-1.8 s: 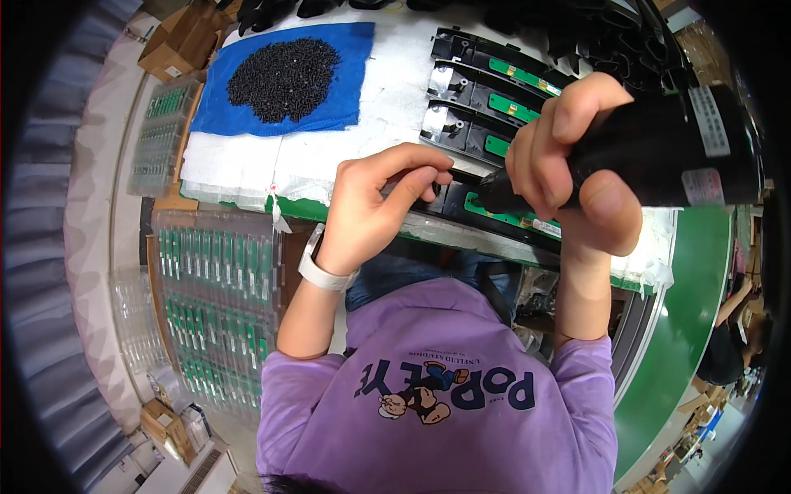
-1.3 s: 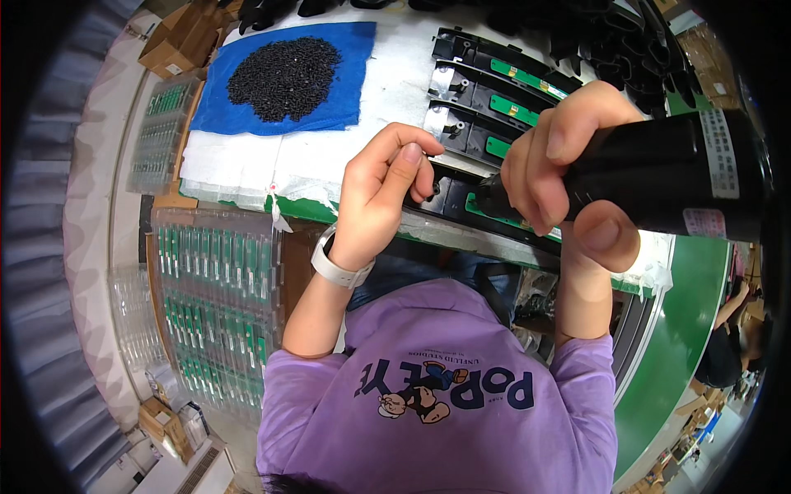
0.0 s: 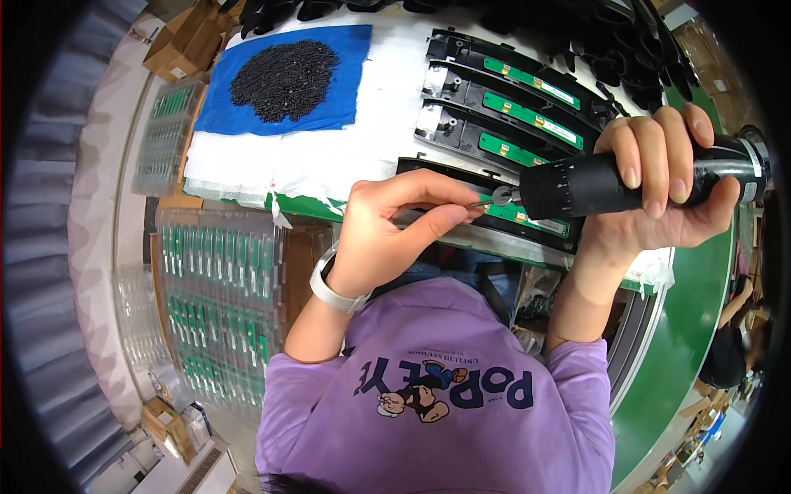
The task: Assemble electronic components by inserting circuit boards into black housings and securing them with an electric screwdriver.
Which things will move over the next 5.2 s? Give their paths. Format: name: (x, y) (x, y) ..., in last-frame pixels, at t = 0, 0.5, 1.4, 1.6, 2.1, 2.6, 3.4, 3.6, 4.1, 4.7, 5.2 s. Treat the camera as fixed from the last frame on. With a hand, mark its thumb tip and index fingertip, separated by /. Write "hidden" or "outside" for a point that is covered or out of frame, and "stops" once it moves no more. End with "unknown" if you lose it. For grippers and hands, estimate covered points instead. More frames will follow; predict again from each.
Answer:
black electric screwdriver: (630, 180) (647, 237) (693, 232) (701, 235) (691, 230) (695, 223) (662, 222) stops
bunch of black housings with circuit boards: (513, 133) (513, 133) (513, 133) (513, 133) (513, 133) (513, 133) (524, 148) (542, 175) (692, 344) (701, 374) (696, 414)
left hand: (459, 213)/(470, 195) (481, 232)/(487, 221) (504, 236)/(509, 185) (511, 237)/(514, 193) (511, 235)/(512, 193) (513, 270)/(512, 240) (523, 228)/(539, 217) (529, 222)/(537, 203) (684, 312)/(668, 310) (643, 303)/(651, 299) (498, 115)/(506, 110)
right hand: (736, 207)/(709, 137) (727, 283)/(714, 202) (714, 246)/(693, 184) (708, 251)/(685, 188) (669, 247)/(657, 203) (675, 208)/(686, 185) (569, 151)/(573, 121) (587, 237)/(569, 163) (656, 356)/(670, 334) (670, 357)/(688, 362) (638, 183)/(660, 152)

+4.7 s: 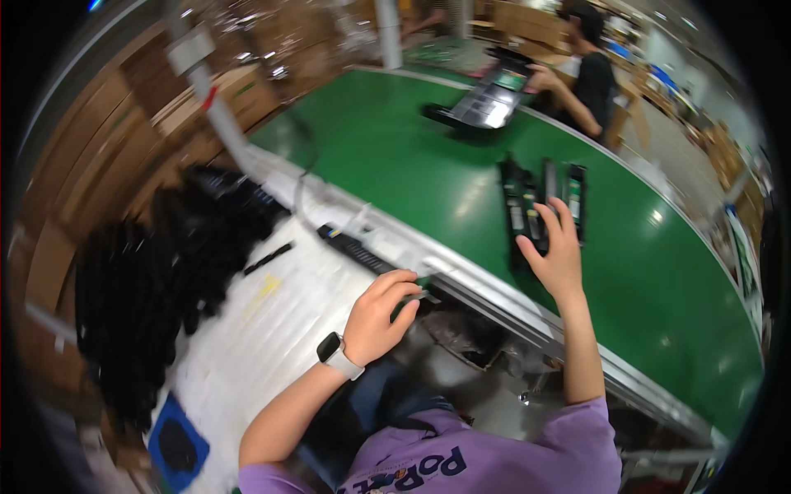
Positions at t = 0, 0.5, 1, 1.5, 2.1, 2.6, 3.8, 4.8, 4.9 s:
bunch of black housings with circuit boards: (541, 204) (475, 337) stops
black housing with six holes: hidden hidden hidden hidden (100, 228) (219, 377) (269, 409) stops
black housing with six holes: hidden hidden hidden hidden (121, 198) (243, 341) (264, 376) (269, 382) (269, 382)
black housing with six holes: hidden hidden hidden hidden (118, 201) (235, 330) (241, 359) stops
black housing with six holes: hidden hidden hidden hidden (124, 194) (217, 330) (218, 347) (210, 335) (209, 328)
left hand: (416, 302)/(418, 290) (227, 375)/(224, 371) (220, 377)/(217, 372) (223, 376)/(221, 373) (220, 376)/(219, 371) (222, 404)/(208, 410) (247, 409)/(236, 399) (225, 395)/(222, 381) (223, 390)/(219, 376)
right hand: (526, 238)/(541, 208) (271, 315)/(246, 293) (114, 248)/(126, 211) (126, 220)/(135, 213) (128, 177)/(133, 179) (271, 356)/(269, 327) (267, 333)/(256, 327) (248, 310)/(238, 306) (250, 302)/(239, 298)

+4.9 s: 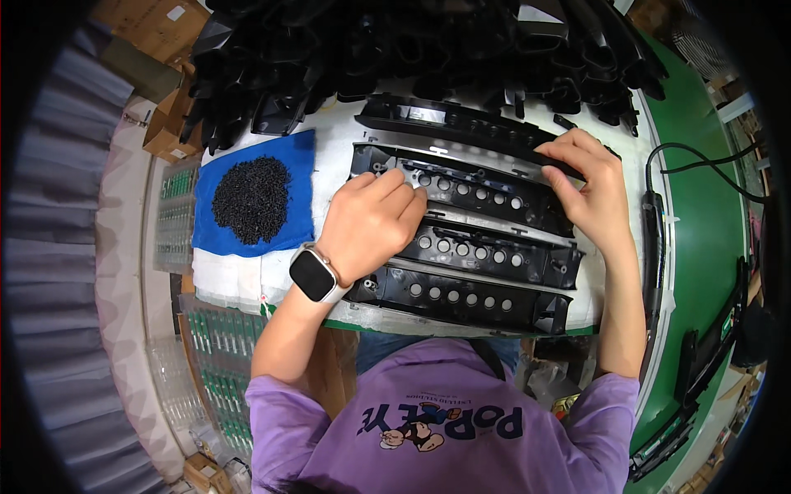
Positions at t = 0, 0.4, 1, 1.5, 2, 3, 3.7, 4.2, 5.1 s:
black housing with six holes: (463, 127) (482, 143) (485, 147) (486, 149) (489, 150) (482, 152) stops
left hand: (405, 210)/(420, 193) (418, 205)/(419, 195) (460, 166)/(462, 131) (458, 140)/(458, 132) (460, 156)/(456, 143) (437, 197)/(438, 182) (446, 251)/(454, 234) (433, 249)/(442, 234) (447, 200)/(464, 178)
right hand: (554, 169)/(547, 151) (551, 176)/(544, 162) (530, 167)/(525, 154) (527, 157)/(526, 145) (533, 176)/(536, 165) (532, 213)/(531, 199) (507, 261)/(515, 246) (507, 270)/(516, 257) (592, 127)/(594, 116)

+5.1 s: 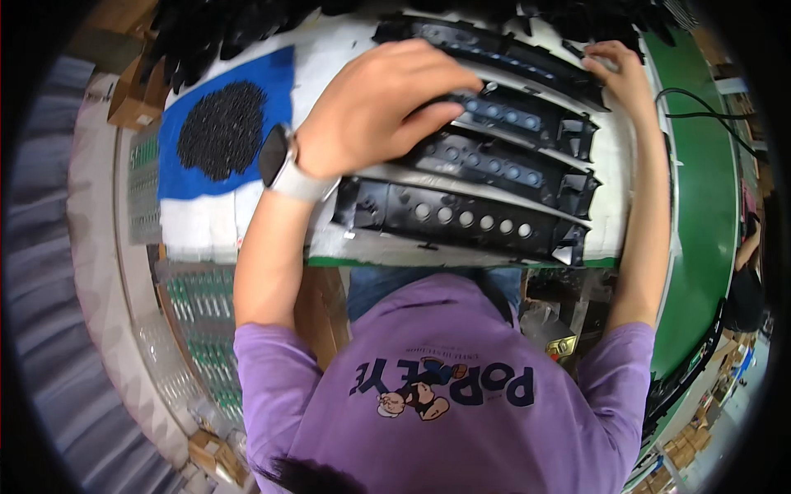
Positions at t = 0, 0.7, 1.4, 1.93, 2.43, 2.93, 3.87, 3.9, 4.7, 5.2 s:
black housing with six holes: (466, 220) (466, 220) (463, 222) (462, 229) (466, 226) (448, 221) (459, 202) stops
dark button strip: (593, 59) (550, 172) (479, 222) (475, 230) (481, 192) (481, 192) (481, 192) (481, 192) hidden hidden
left hand: (452, 107)/(471, 83) (503, 161)/(534, 123) (421, 226)/(435, 203) (423, 204)/(422, 196) (443, 209)/(432, 194) (458, 136)/(445, 117) (428, 121)/(419, 73) (425, 122)/(416, 79) (232, 357)/(219, 355) (230, 358)/(223, 359)
right hand: (590, 60)/(591, 50) (568, 186)/(542, 65) (516, 234)/(502, 229) (535, 245)/(523, 237) (536, 223)/(541, 218) (494, 275)/(492, 207) (505, 228)/(512, 147) (506, 225)/(516, 147) (375, 294)/(342, 267) (360, 311)/(326, 297)

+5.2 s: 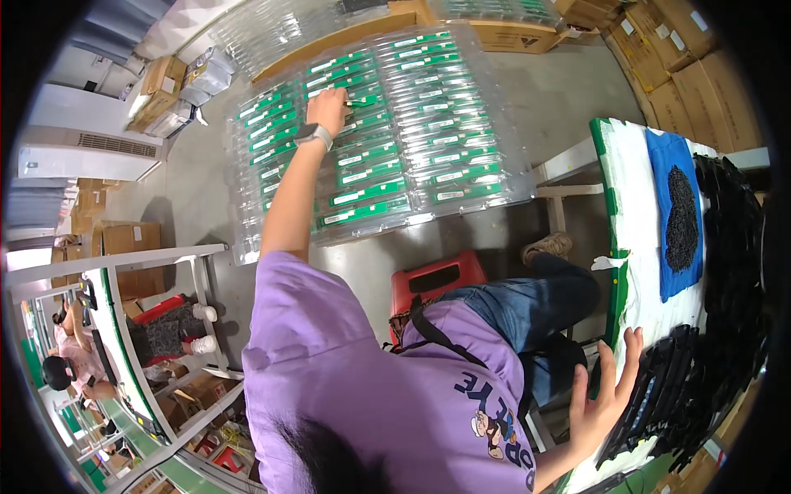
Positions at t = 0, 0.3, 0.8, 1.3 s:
bunch of green circuit boards: (351, 105) (340, 79) (343, 79) (328, 65)
left hand: (347, 110)/(345, 100) (330, 87)/(340, 73) (341, 86)/(339, 72) (326, 77)/(321, 66)
right hand: (588, 368)/(605, 345) (586, 369)/(598, 347) (576, 352)/(587, 331) (549, 350)/(565, 330)

